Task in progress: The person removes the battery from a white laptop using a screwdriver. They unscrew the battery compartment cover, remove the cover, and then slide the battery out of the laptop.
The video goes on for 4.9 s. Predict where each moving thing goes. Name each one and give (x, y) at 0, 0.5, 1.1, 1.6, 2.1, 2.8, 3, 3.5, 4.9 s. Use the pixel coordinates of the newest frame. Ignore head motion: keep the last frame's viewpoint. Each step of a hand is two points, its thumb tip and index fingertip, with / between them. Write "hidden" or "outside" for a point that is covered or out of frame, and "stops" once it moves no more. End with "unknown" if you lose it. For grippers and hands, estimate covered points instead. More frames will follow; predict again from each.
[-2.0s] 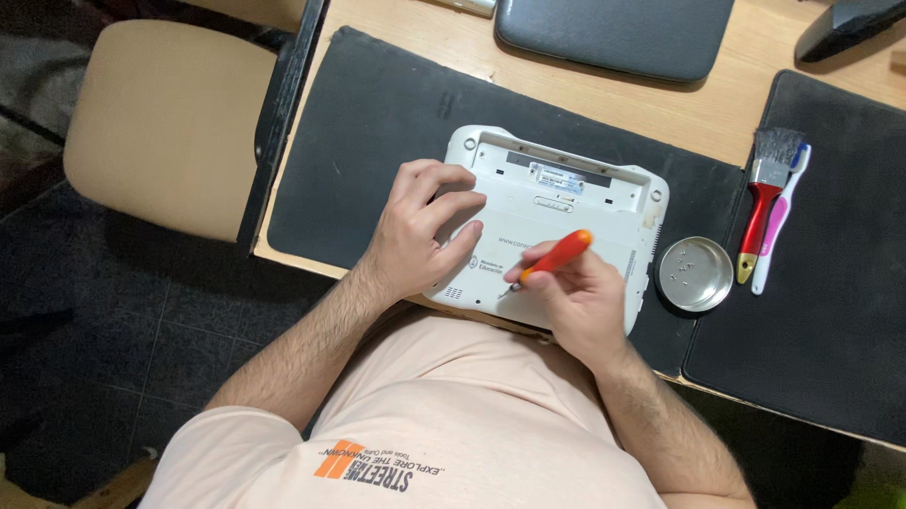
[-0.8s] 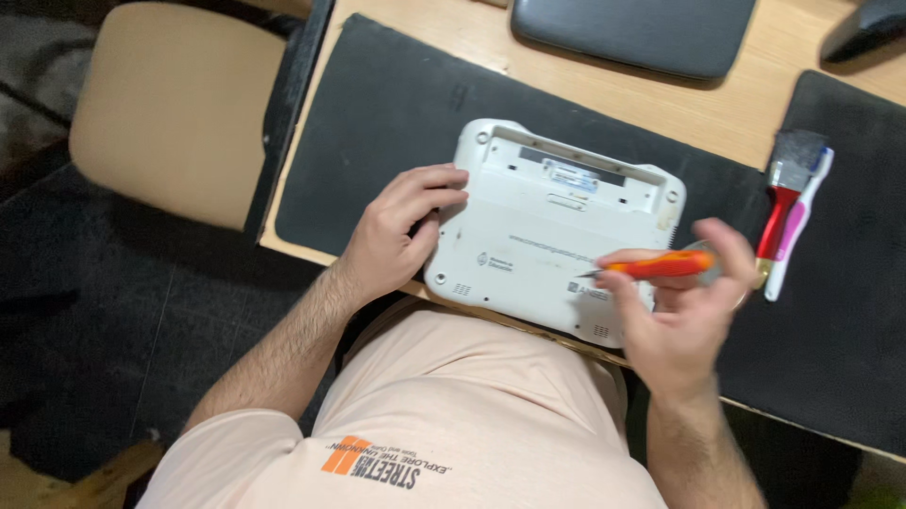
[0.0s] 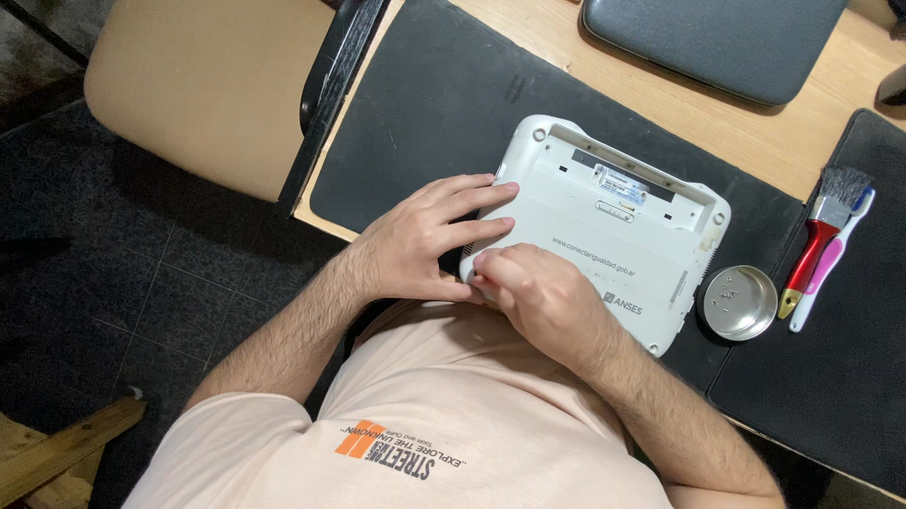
left hand: (492, 299)/(514, 228) (492, 296)/(514, 226) (497, 301)/(514, 228) (494, 293)/(520, 223) (497, 291)/(519, 222) (497, 284)/(521, 227) (496, 285)/(516, 227) (498, 283)/(520, 224) (491, 276)/(520, 224)
right hand: (477, 278)/(477, 262) (479, 281)/(462, 256) (489, 284)/(460, 278) (486, 282)/(473, 273) (493, 270)/(460, 266) (484, 269)/(449, 259) (469, 289)/(465, 274) (485, 265)/(454, 260) (486, 271)/(454, 259)

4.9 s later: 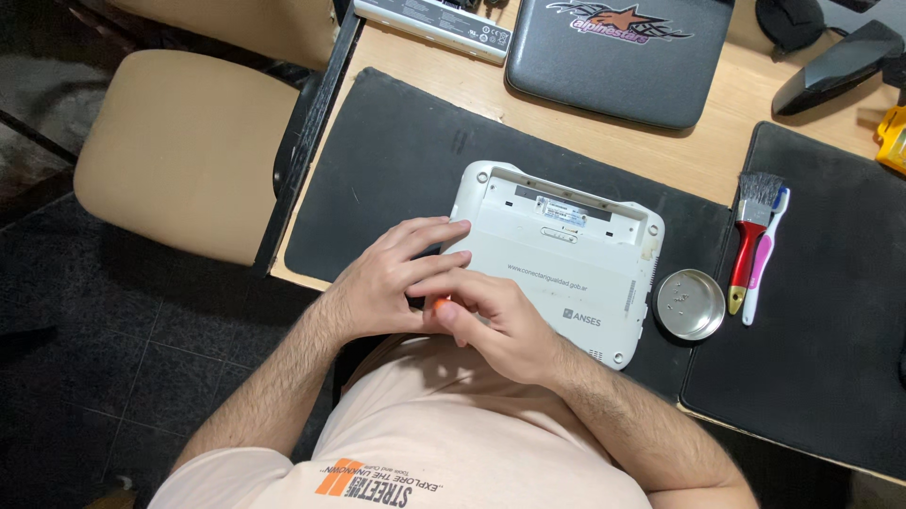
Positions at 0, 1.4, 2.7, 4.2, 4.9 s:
white laptop: (546, 266) (540, 262) (549, 263) (549, 280) (540, 291)
red and orange screwdriver: (442, 304) (466, 286) (779, 320) (685, 370) (697, 279)
left hand: (456, 310)/(473, 259) (458, 334)/(472, 261) (462, 322)/(470, 258) (493, 228)/(488, 180) (483, 229)/(491, 187)
right hand: (441, 302)/(413, 295) (453, 297)/(456, 272) (769, 316)/(762, 314) (641, 360)/(659, 336) (664, 277)/(665, 277)

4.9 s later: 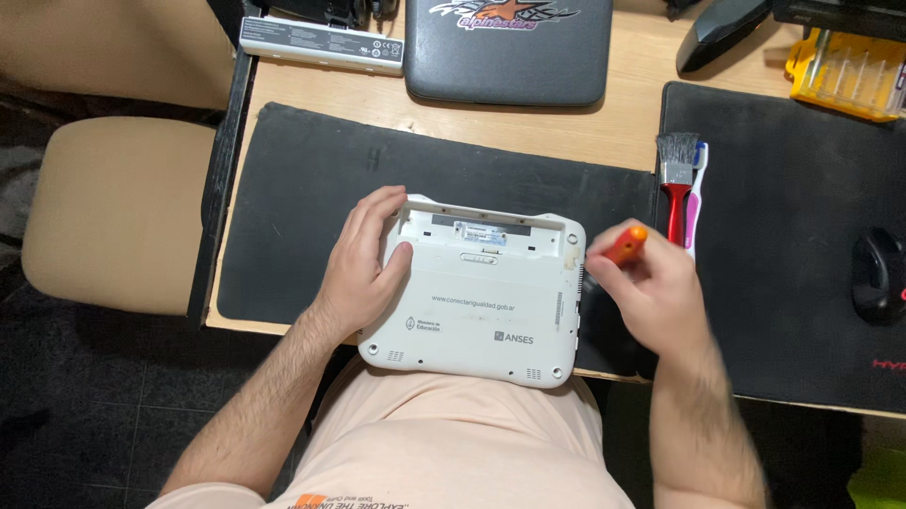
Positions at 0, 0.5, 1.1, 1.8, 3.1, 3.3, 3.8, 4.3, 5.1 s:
red and orange screwdriver: (619, 250) (581, 232) (578, 243) (580, 250) (463, 228) (463, 231) (482, 228) (583, 244) (594, 245)
left hand: (403, 239)/(404, 196) (407, 240)/(404, 196) (407, 242)/(404, 196) (433, 264)/(426, 242) (433, 267)/(413, 198) (436, 263)/(419, 190) (437, 260)/(419, 197) (447, 255)/(444, 198) (468, 257)/(457, 207)
right hand: (588, 254)/(590, 254) (554, 244)/(579, 221) (553, 246)/(564, 242) (556, 251)/(559, 246) (448, 240)/(455, 222) (446, 243)/(455, 227) (457, 236)/(466, 225) (557, 249)/(575, 238) (563, 244)/(582, 238)

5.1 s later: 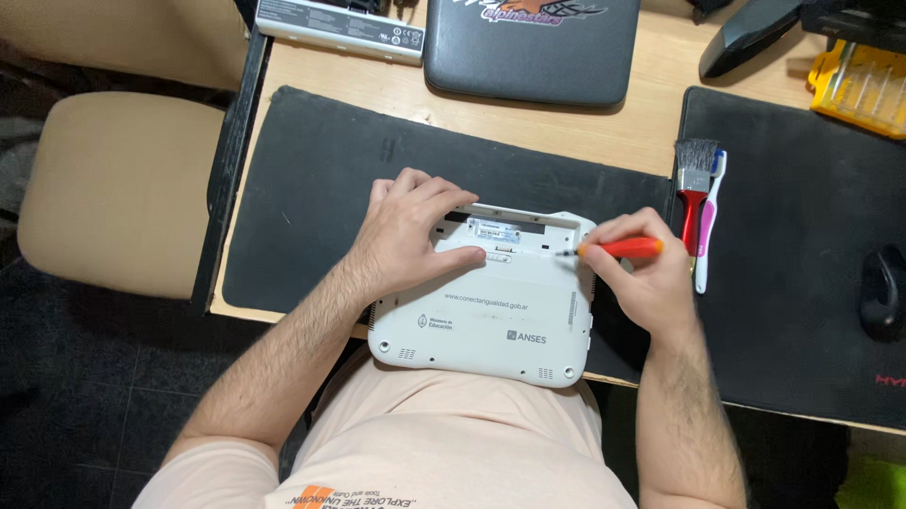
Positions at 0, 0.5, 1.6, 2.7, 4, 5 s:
white laptop: (483, 291) (487, 287) (440, 294) (489, 287) (496, 283) (511, 216)
red and orange screwdriver: (613, 249) (647, 344) (587, 316) (656, 335) (641, 343) (634, 351)
left hand: (484, 254)/(475, 203) (450, 284)/(432, 212) (414, 296)/(448, 227) (392, 264)/(390, 223) (364, 238)/(411, 206) (423, 182)/(381, 122)
right hand: (581, 246)/(601, 241) (622, 333)/(597, 309) (529, 335)/(561, 337) (597, 354)/(633, 346) (576, 383)/(609, 302) (574, 383)/(603, 328)

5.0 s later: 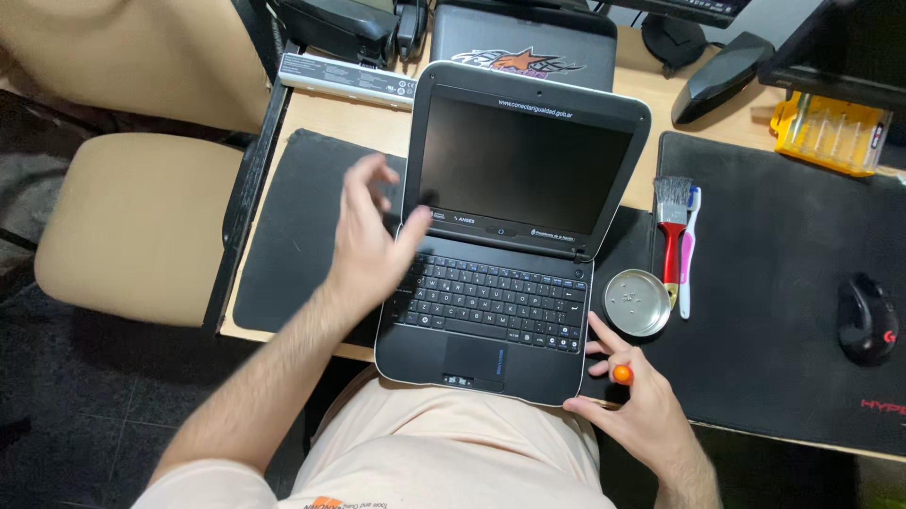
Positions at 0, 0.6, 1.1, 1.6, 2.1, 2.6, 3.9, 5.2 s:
red and orange screwdriver: (621, 375) (600, 356) (645, 372) (611, 399) (590, 396) (602, 349) (479, 254) (499, 252)
laptop keyboard: (490, 303) (498, 305) (498, 340) (486, 354) stops
left hand: (422, 215)/(385, 163) (449, 334)/(431, 256) (427, 324)/(434, 327) (436, 378)/(428, 354) (449, 399)/(467, 302) (450, 376)/(465, 305) (459, 373)/(462, 311) (460, 374)/(463, 312)
right hand: (565, 407)/(591, 353) (561, 391)/(588, 352) (586, 357)/(630, 372) (553, 409)/(597, 393) (542, 399)/(585, 390) (581, 349)/(583, 365) (467, 272)/(478, 225) (482, 274)/(495, 225)

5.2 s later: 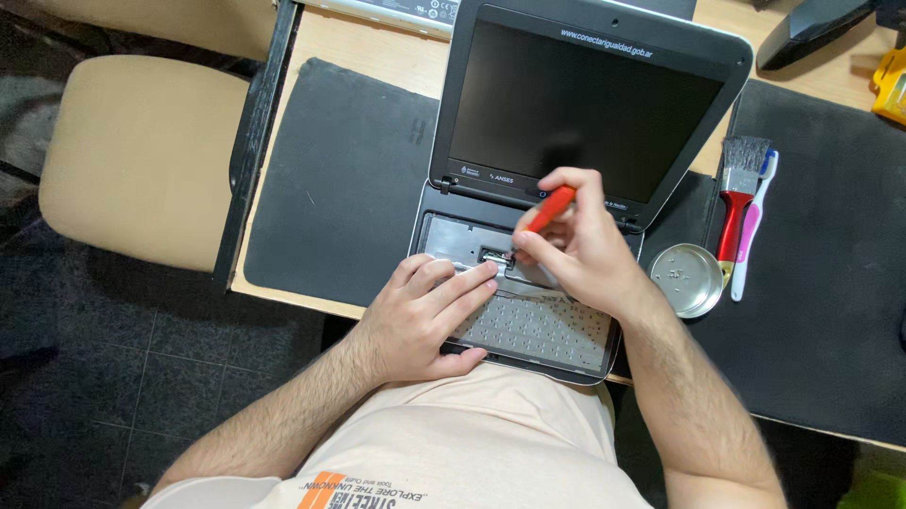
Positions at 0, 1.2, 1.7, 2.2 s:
red and orange screwdriver: (542, 218) (569, 219) (590, 326) (574, 322)
left hand: (490, 351)/(497, 284) (490, 353)/(497, 300) (487, 354)/(495, 313) (489, 356)/(484, 291)
right hand: (520, 242)/(540, 185) (539, 242)/(565, 173) (573, 324)/(585, 322) (545, 375)/(567, 303)

